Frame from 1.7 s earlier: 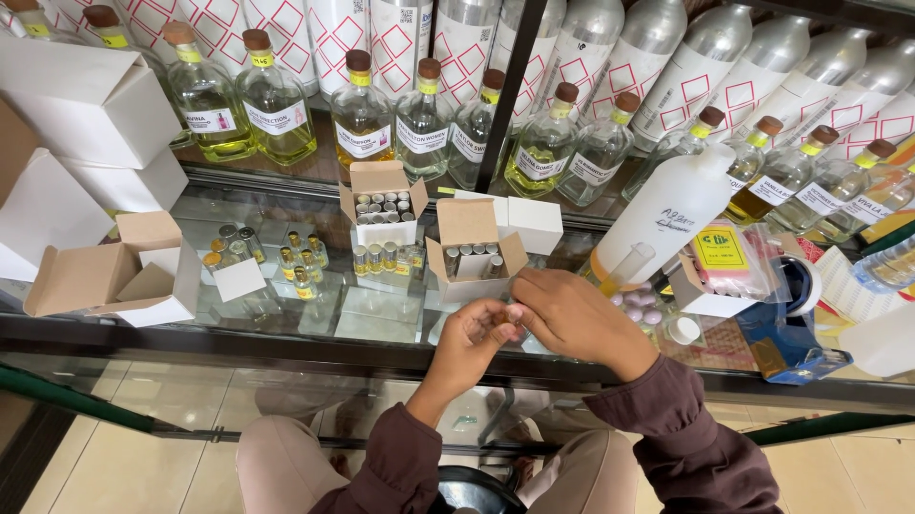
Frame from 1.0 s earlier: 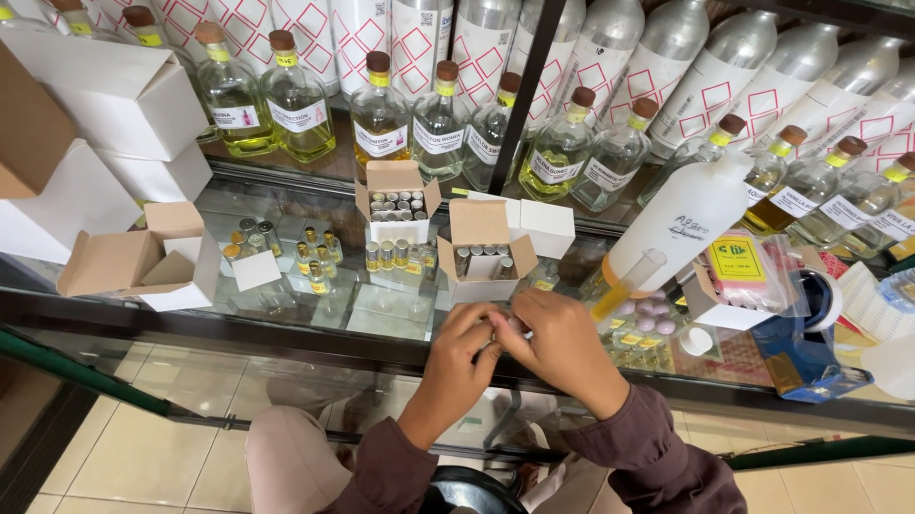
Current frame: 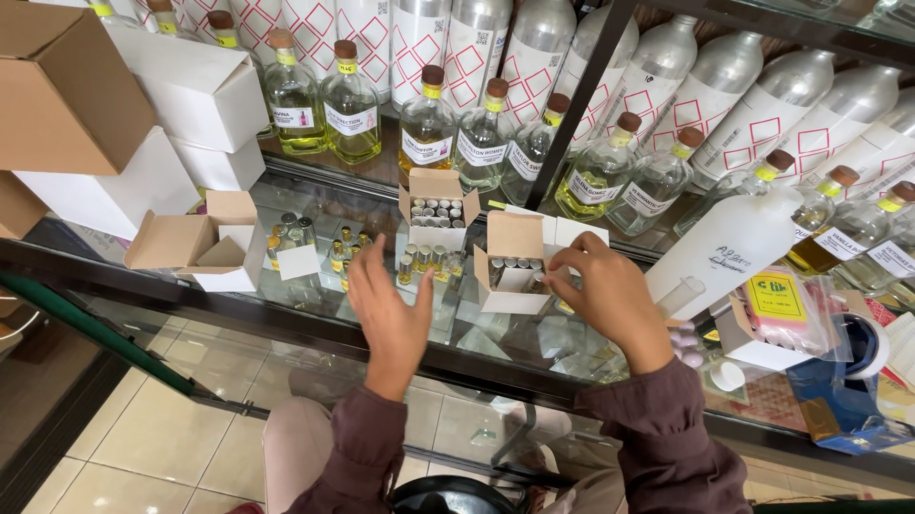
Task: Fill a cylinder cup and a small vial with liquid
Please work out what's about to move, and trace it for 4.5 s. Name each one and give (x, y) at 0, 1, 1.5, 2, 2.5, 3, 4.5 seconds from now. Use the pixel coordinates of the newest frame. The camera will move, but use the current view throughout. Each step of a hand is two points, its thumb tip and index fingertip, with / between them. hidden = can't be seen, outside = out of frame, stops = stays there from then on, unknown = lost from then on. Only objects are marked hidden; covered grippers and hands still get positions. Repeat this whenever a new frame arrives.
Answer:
small glass vial: (540, 277) (539, 282) (538, 281) (548, 321) (556, 330) (557, 329) (554, 338)
silver vial cap: (540, 274) (545, 276) (544, 276) (563, 313) (568, 323) (596, 305) hidden
left hand: (430, 272)/(388, 238) (528, 314)/(523, 303) (530, 315)/(526, 305) (561, 330)/(557, 311) (554, 327)/(558, 351) (551, 329)/(553, 352) (562, 331)/(557, 355)
right hand: (552, 281)/(556, 276) (543, 285)/(554, 280) (540, 286)/(552, 276) (563, 320)/(574, 308) (568, 322)/(557, 313) (596, 313)/(594, 297) (560, 308)/(565, 353)

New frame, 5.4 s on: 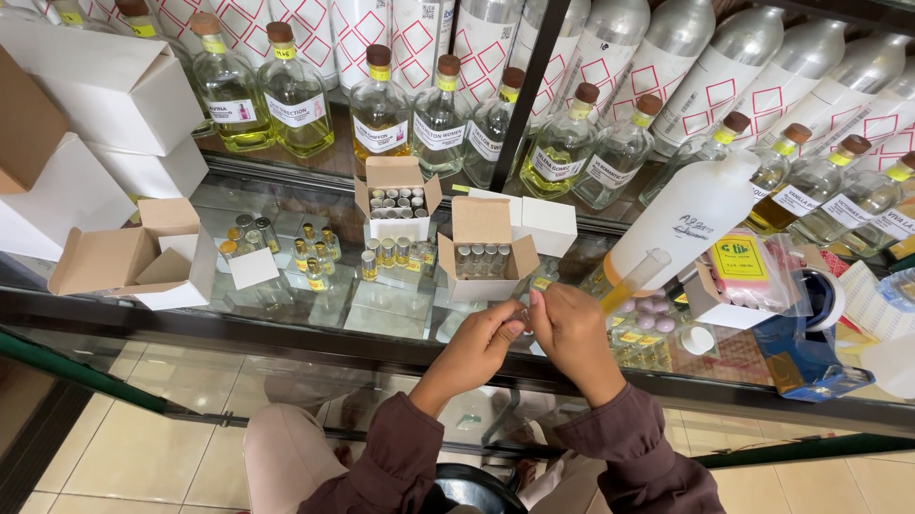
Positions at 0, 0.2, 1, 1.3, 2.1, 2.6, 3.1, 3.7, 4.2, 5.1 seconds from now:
clear measuring cylinder: (635, 281) (635, 281) (635, 281) (635, 281) (637, 286) (616, 302) (589, 323) (577, 320) stops
left hand: (520, 315)/(528, 331) (519, 316)/(529, 331) (515, 313)/(528, 321) (518, 316)/(529, 320) (518, 321)/(523, 311) (530, 329)/(531, 316) stops
right hand: (532, 290)/(545, 327) (547, 294)/(551, 329) (559, 328)/(553, 316) (557, 333)/(551, 316) (624, 294)/(653, 279) (601, 314)/(612, 290) (579, 336)/(579, 314) stops

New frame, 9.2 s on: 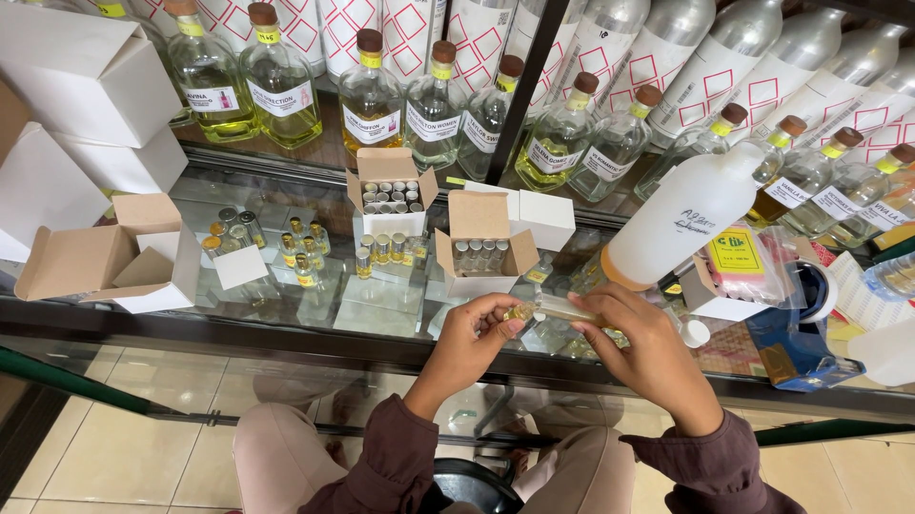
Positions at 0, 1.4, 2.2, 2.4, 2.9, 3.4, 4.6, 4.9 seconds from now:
clear measuring cylinder: (575, 311) (573, 310) (578, 314) (619, 302) (637, 281) (649, 272) stops
right hand: (576, 322)/(571, 312) (573, 323)/(571, 311) (570, 323)/(570, 297) (610, 305)/(617, 277) (625, 282)/(642, 269) (565, 304)/(549, 295) (534, 306)/(532, 292) (533, 308)/(528, 294)

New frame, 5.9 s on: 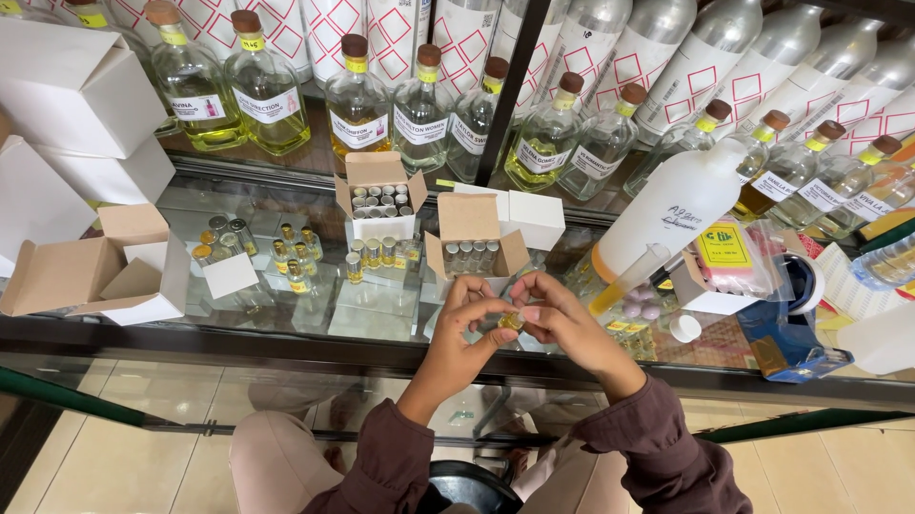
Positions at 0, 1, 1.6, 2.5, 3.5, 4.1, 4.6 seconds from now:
silver vial cap: hidden hidden (539, 300) (508, 304) hidden hidden (503, 301)
left hand: (518, 326)/(517, 312) (519, 328)/(518, 315) (505, 312)/(509, 304) (509, 314)/(509, 306) (505, 310)/(511, 310) (504, 311)/(509, 326) (496, 309)/(497, 307)
right hand: (525, 309)/(512, 298) (525, 304)/(515, 343) (545, 304)/(537, 290) (502, 289)/(532, 304) (501, 290)/(530, 316) (501, 300)/(532, 319) (537, 294)/(530, 318)

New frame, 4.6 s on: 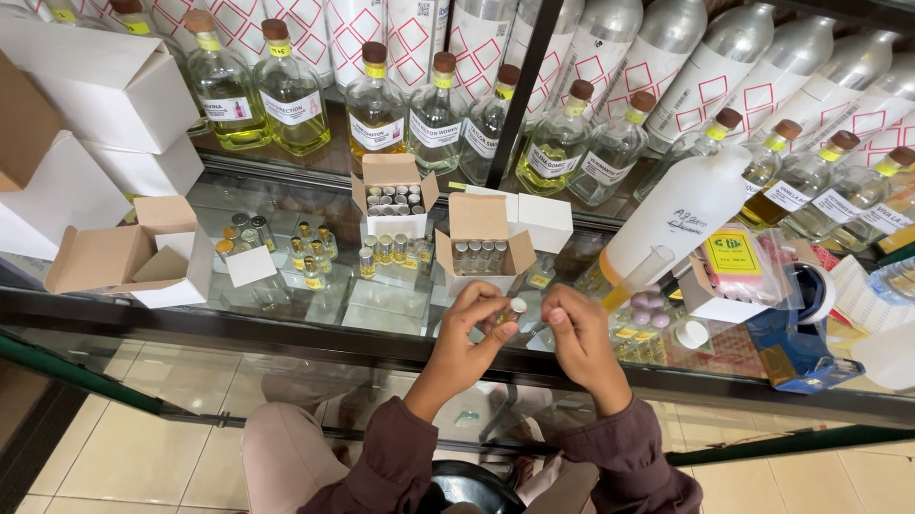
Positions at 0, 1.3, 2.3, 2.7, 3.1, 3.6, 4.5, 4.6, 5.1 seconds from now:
small glass vial: (510, 313) (362, 261) (379, 257) stops
silver vial cap: (518, 306) (363, 253) (377, 248) stops
left hand: (511, 313)/(512, 311) (364, 282)/(357, 282) (437, 253)/(432, 243) (446, 261)/(432, 241) (444, 259)/(442, 252) (432, 254)/(441, 246) (519, 320)/(538, 280) (524, 322)/(542, 283) (543, 313)/(547, 297)
right hand: (551, 300)/(544, 324) (489, 328)/(507, 345) (492, 324)/(513, 344) (493, 324)/(513, 342) (492, 324)/(513, 342) (490, 321)/(514, 342) (525, 308)/(546, 336) (529, 304)/(550, 334) (545, 292)/(577, 323)

